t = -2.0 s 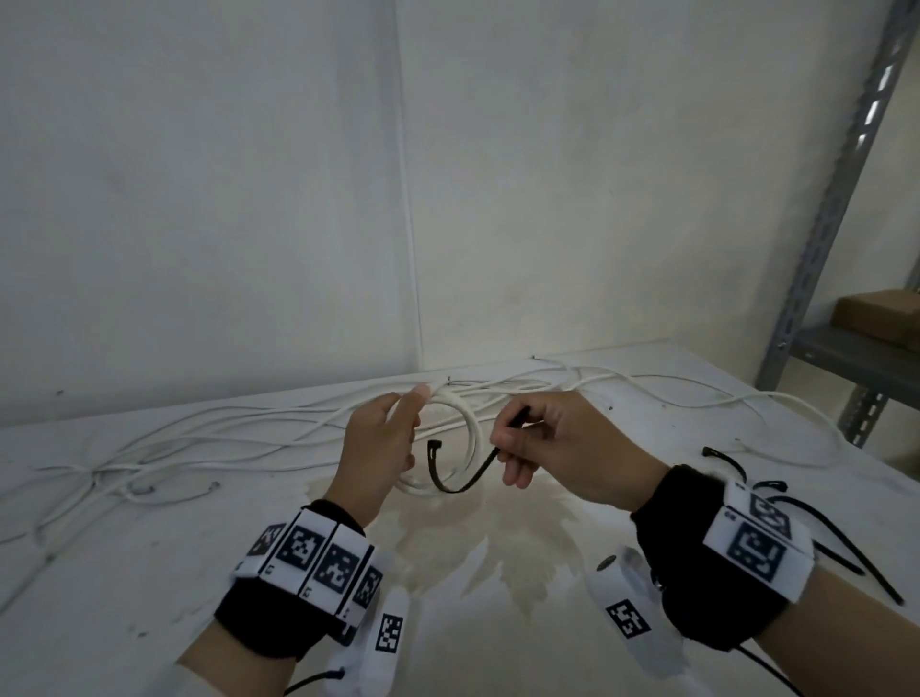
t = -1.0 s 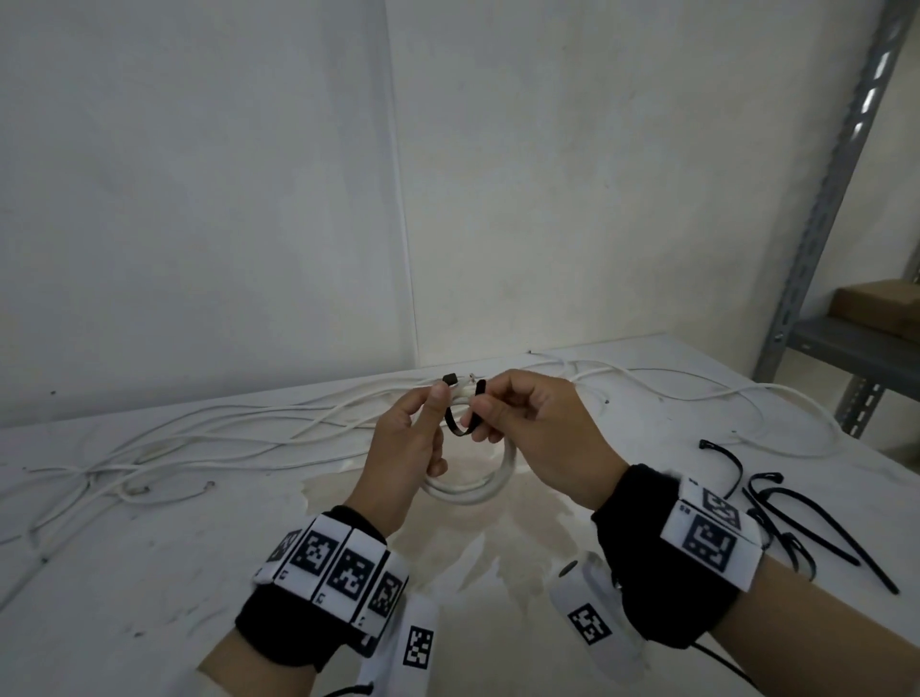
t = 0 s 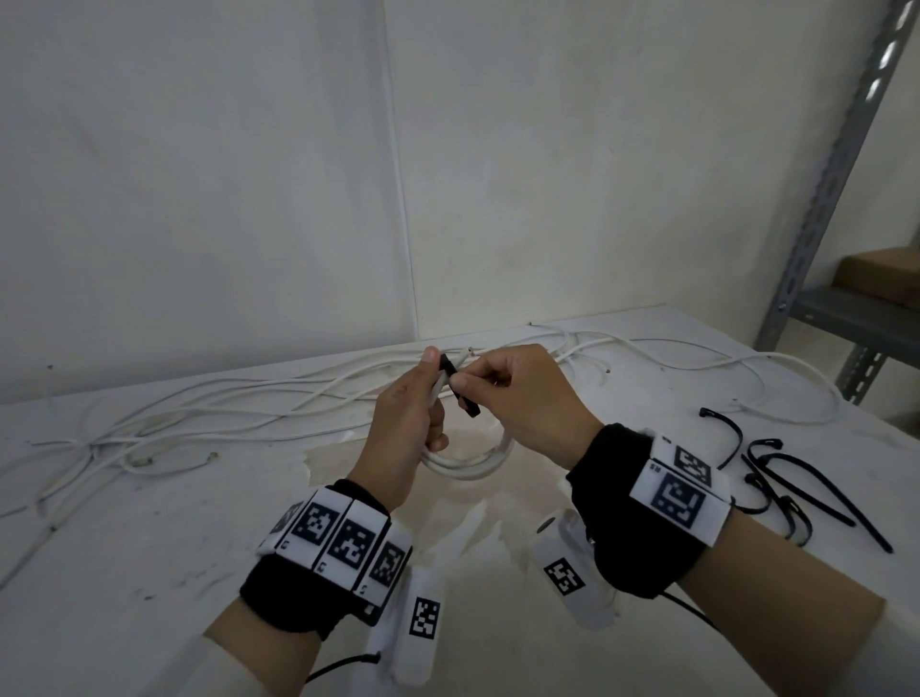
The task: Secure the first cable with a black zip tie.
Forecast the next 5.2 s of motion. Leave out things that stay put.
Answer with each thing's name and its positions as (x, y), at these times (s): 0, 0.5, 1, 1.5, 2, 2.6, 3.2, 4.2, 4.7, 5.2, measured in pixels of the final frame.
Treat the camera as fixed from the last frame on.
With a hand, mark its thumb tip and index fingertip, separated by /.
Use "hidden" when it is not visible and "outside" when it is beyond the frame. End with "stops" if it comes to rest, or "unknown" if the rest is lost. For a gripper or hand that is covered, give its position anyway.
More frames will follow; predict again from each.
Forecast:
coiled white cable: (464, 423) (463, 423) (452, 421) (422, 414) (429, 412) (432, 427) (444, 423) (440, 386) (430, 383) (408, 402)
black zip tie: (460, 387) (460, 388) (454, 391) (415, 371) (416, 356) (426, 364) (440, 325) (422, 274) (442, 283) (434, 309)
left hand: (434, 346)/(462, 378) (433, 349)/(458, 384) (435, 352)/(456, 391) (406, 345)/(427, 380) (414, 348)/(431, 377) (425, 355)/(441, 375) (436, 352)/(452, 373) (426, 312)/(438, 344) (385, 353)/(409, 380) (362, 351)/(386, 389)
right hand: (451, 374)/(456, 397) (448, 376)/(449, 395) (441, 368)/(445, 393) (414, 368)/(414, 384) (418, 369)/(417, 379) (420, 329)/(415, 350) (426, 323)/(436, 348) (451, 328)/(439, 352) (458, 334)/(449, 356) (430, 359)/(425, 371)

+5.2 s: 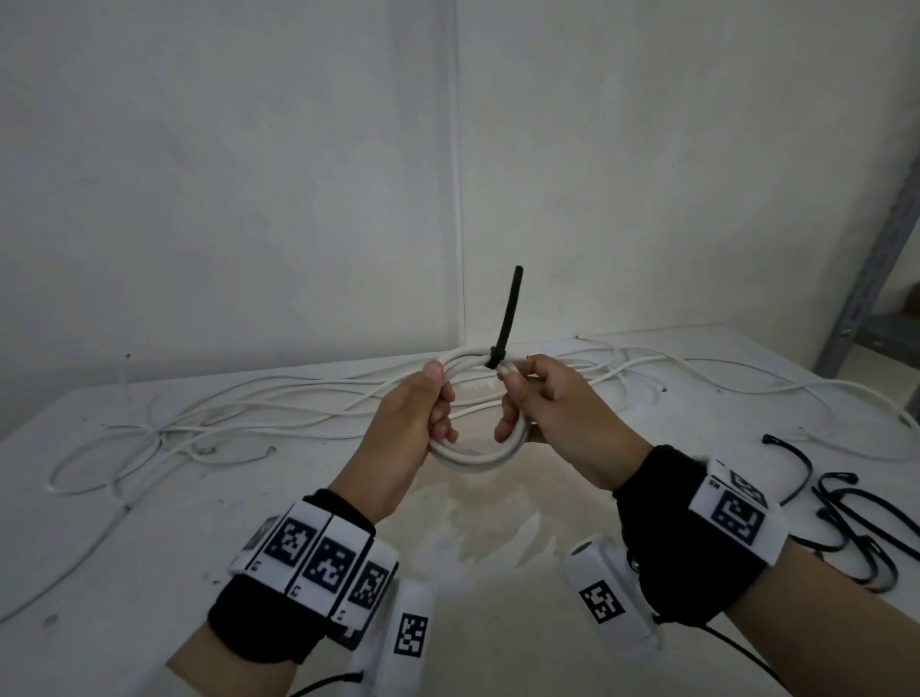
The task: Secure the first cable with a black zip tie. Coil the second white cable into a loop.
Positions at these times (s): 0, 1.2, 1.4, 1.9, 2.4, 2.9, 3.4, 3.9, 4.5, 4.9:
coiled white cable: (477, 410) (190, 501) (98, 520) outside outside outside (7, 573) (6, 568) outside outside
black zip tie: (507, 319) (210, 421) (146, 426) (25, 458) (6, 462) (60, 477) (85, 493) (99, 499) (74, 494) (59, 494)
long white cable: (269, 430) (269, 430) (269, 430) (269, 430) (63, 530) (210, 376) (254, 358) (270, 351) (279, 356) (282, 349)
left hand: (435, 357)/(457, 396) (172, 437)/(191, 463) (78, 459)/(99, 484) outside outside outside outside (23, 522)/(2, 523) outside (176, 380)/(145, 331)
right hand: (500, 369)/(494, 380) (248, 438)/(221, 449) (224, 424)/(192, 431) (109, 520)/(98, 507) (106, 525)/(112, 523) (180, 392)/(184, 393) (216, 369)/(226, 368) (235, 358)/(246, 359) (256, 354)/(270, 358) (284, 348)/(290, 355)

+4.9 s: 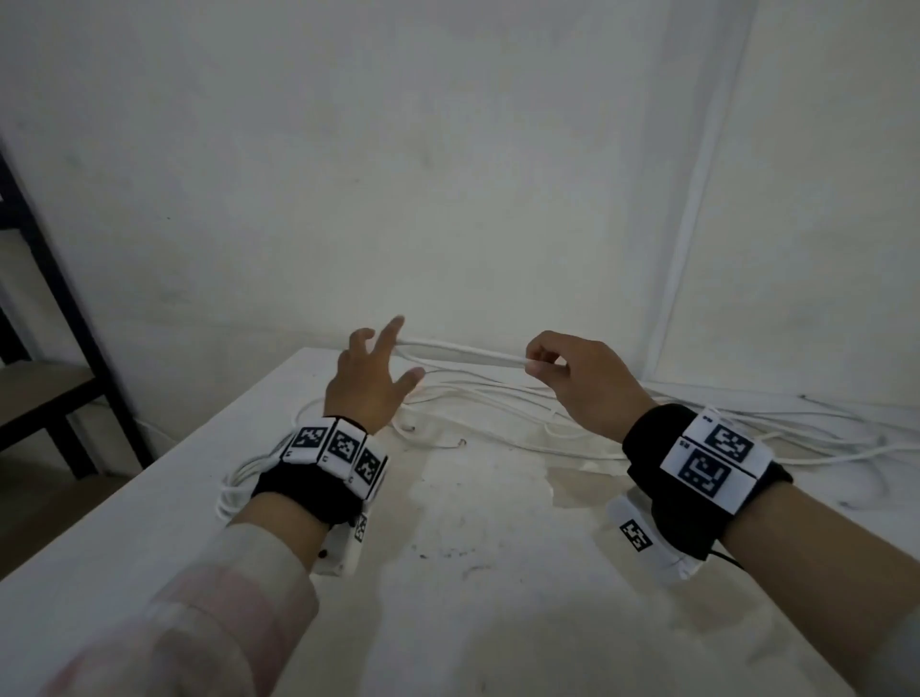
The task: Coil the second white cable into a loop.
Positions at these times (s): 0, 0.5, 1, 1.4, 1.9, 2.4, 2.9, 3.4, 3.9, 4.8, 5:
long white cable: (525, 358) (681, 301) (664, 315) (622, 356) (667, 411) (678, 418) (646, 412) (671, 423) (680, 437) (677, 438) (684, 433)
left hand: (418, 365)/(399, 317) (498, 339)/(495, 372) (481, 312)/(480, 343) (531, 311)/(551, 318) (607, 379)/(614, 427) (607, 349)/(634, 407) (581, 348)/(602, 396) (599, 346)/(615, 410) (604, 365)/(606, 399) (622, 359)/(609, 388) (585, 357)/(601, 392)
right hand: (525, 357)/(527, 365) (751, 313)/(751, 329) (776, 359)/(765, 362) (649, 436)/(658, 446) (624, 384)/(629, 395) (644, 347)/(645, 380) (660, 365)/(654, 386) (646, 365)/(643, 394) (655, 373)/(640, 388) (655, 378)/(649, 402) (658, 373)/(659, 397)

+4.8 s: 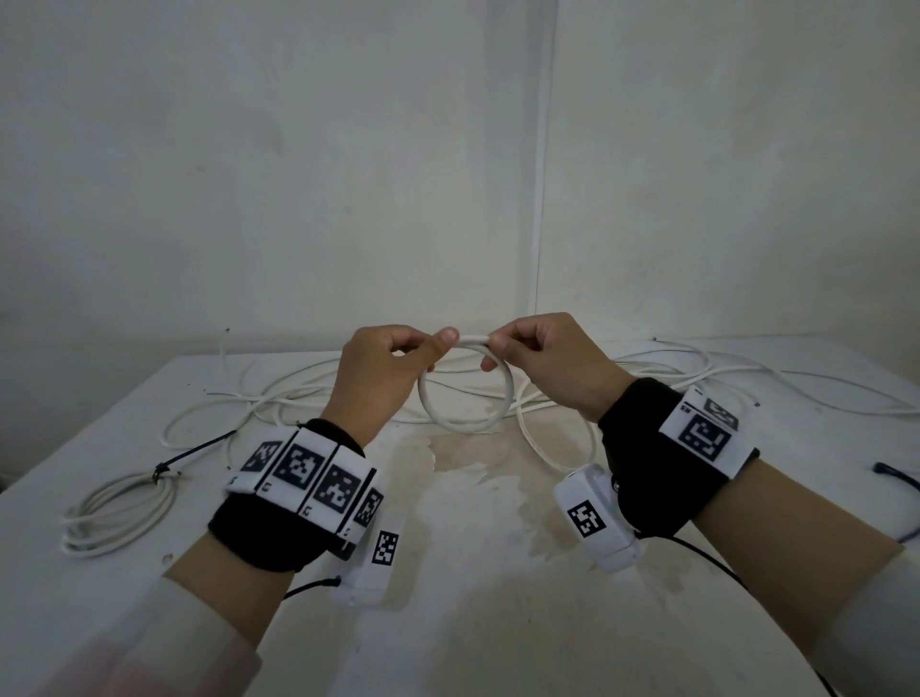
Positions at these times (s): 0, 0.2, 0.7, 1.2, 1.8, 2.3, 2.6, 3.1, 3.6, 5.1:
long white cable: (466, 382) (475, 378) (493, 376) (470, 382) (482, 378) (484, 381) (482, 387) (492, 383) (470, 368) (465, 413)
left hand: (451, 321)/(447, 350) (423, 324)/(443, 356) (460, 374)/(451, 380) (455, 367)/(434, 376) (456, 345)/(461, 374) (450, 343)/(444, 385) (447, 345)/(445, 389) (455, 338)/(465, 374) (434, 319)/(436, 353) (457, 362)/(458, 397)
right hand: (486, 335)/(479, 358) (490, 331)/(487, 352) (510, 325)/(507, 344) (498, 339)/(500, 357) (507, 328)/(498, 347) (502, 330)/(504, 351) (506, 345)/(499, 364) (517, 339)/(510, 358) (516, 335)/(506, 364) (461, 371)/(477, 370)

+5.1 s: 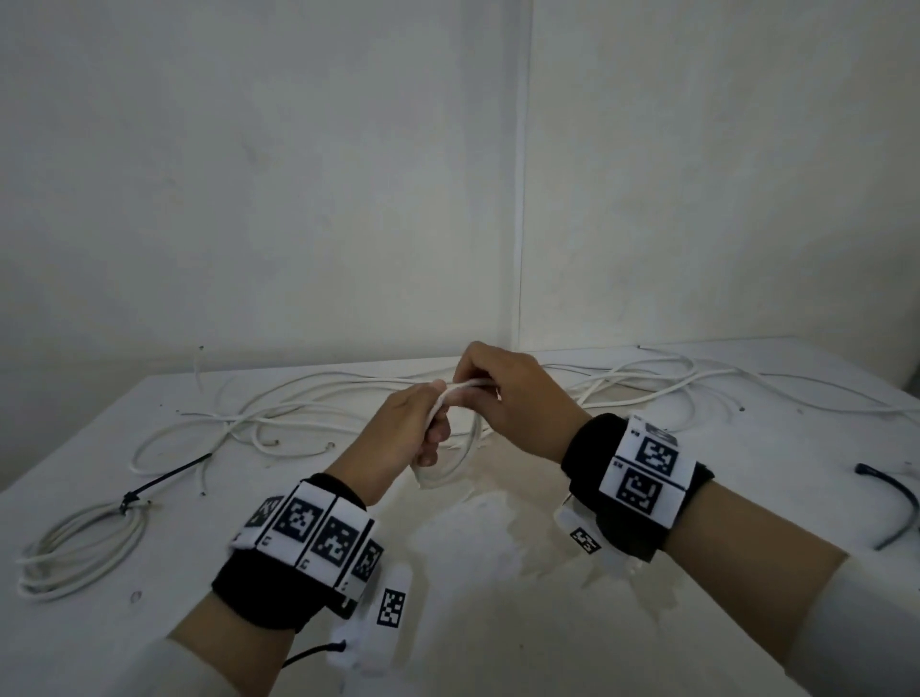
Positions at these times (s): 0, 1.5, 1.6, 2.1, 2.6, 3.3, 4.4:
long white cable: (450, 431) (476, 387) (477, 388) (395, 370) (398, 355) (470, 378) (503, 442)
left hand: (440, 378)/(442, 416) (430, 337)/(434, 381) (435, 335)/(434, 380) (342, 319)/(347, 359) (351, 309)/(363, 346) (447, 349)/(460, 386) (494, 380)/(470, 415)
right hand: (445, 388)/(460, 387) (493, 357)/(481, 364) (494, 362)/(483, 366) (540, 370)/(538, 381) (504, 423)/(513, 431) (469, 417)/(468, 422) (500, 372)/(495, 389)

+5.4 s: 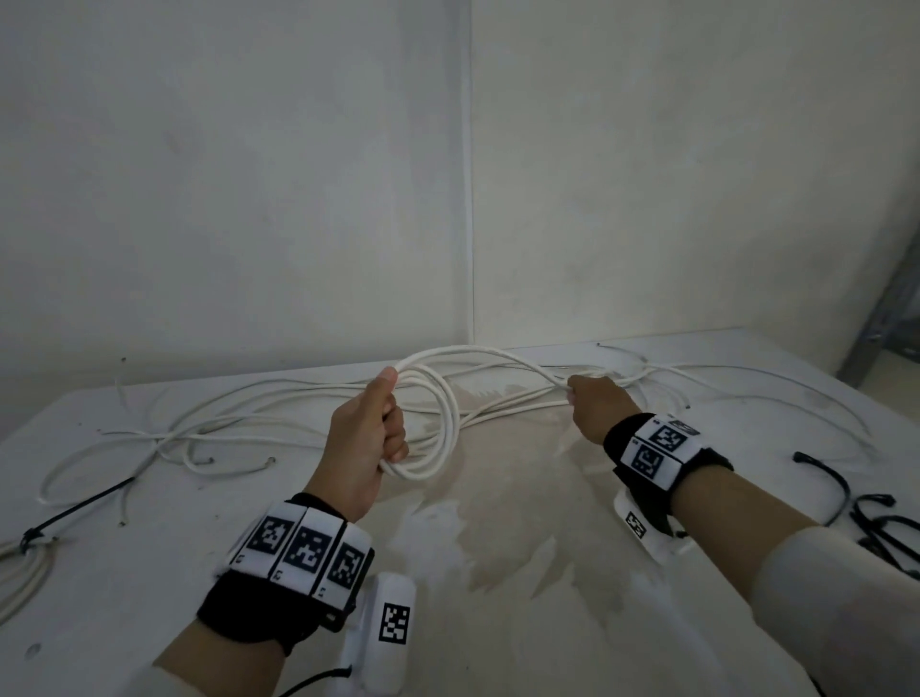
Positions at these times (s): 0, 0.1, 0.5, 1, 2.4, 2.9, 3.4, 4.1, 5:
long white cable: (421, 417) (422, 417) (412, 409) (375, 398) (394, 467) (394, 432) (287, 372) (324, 393) (413, 458)
left hand: (393, 370)/(377, 410) (394, 371)/(377, 410) (379, 363)/(364, 404) (334, 349)/(318, 395) (372, 390)/(370, 447) (344, 354)/(343, 413) (220, 324)/(233, 362) (329, 360)/(339, 398) (399, 388)/(385, 431)
right hand: (576, 394)/(570, 397) (572, 397)/(567, 400) (536, 397)/(534, 404) (492, 413)/(460, 388) (456, 274)/(459, 288) (457, 351)/(455, 363) (419, 458)/(411, 439) (390, 447)/(370, 466) (414, 376)/(399, 374)

